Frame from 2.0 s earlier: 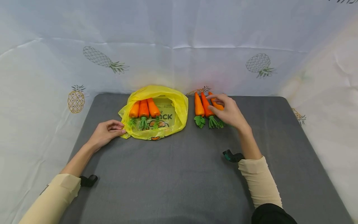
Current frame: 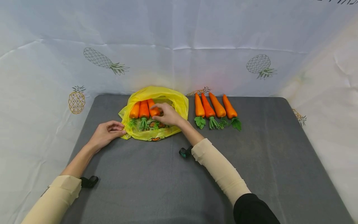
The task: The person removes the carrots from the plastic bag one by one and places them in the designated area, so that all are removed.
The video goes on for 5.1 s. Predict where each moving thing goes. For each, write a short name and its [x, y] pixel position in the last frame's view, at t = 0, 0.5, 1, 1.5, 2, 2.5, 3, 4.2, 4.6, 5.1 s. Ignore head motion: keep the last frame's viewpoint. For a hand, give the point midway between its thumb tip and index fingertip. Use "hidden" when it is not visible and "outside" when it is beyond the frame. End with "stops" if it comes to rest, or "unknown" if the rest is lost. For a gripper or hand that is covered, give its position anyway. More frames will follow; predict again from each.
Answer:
orange toy carrot with feathery leaves: [153, 108] [154, 109] [155, 109] [154, 111] [157, 114] [168, 113] [193, 102] [239, 104] [238, 106] [233, 107]
right hand: [150, 113] [150, 114] [151, 114] [151, 117] [155, 122] [169, 123] [195, 112] [242, 108] [240, 110] [236, 113]

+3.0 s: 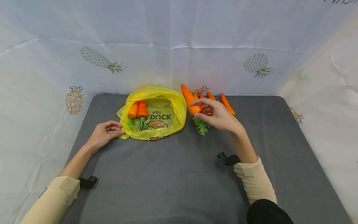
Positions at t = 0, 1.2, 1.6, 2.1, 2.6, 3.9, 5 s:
orange toy carrot with feathery leaves: [191, 101] [237, 103] [235, 105] [231, 106] stops
right hand: [194, 111] [239, 107] [238, 109] [234, 112] [231, 112] [224, 101] [177, 99]

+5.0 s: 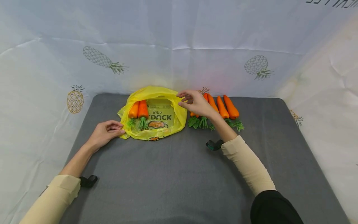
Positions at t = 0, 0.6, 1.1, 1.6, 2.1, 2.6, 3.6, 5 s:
red-orange toy carrot with green stalks: [143, 109] [143, 109] [143, 109] [144, 109] [146, 110] [149, 108] [157, 115] [229, 98]
right hand: [178, 99] [156, 105] [143, 110] [137, 115] [141, 116] [145, 112] [157, 124] [231, 105]

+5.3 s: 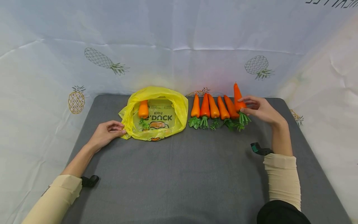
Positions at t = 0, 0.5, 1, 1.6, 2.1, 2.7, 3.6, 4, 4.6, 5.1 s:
red-orange toy carrot with green stalks: [239, 100] [242, 106] stops
right hand: [241, 106] [245, 111] [244, 113] [245, 111] [247, 107] [236, 100] [203, 95] [186, 97] [159, 102] [143, 108]

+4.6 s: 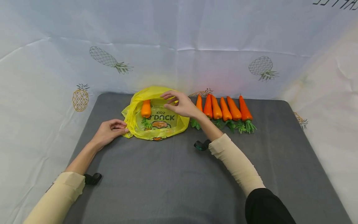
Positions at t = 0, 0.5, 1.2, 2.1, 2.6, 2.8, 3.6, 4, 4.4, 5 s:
light orange toy carrot with feathery leaves: [146, 108] [146, 108] [145, 108] [147, 111] [155, 112] [160, 111] [158, 128] [165, 130] [184, 133] [202, 143]
right hand: [161, 101] [146, 107] [139, 111] [141, 117] [151, 120] [158, 119] [158, 136] [164, 138] [183, 142] [201, 152]

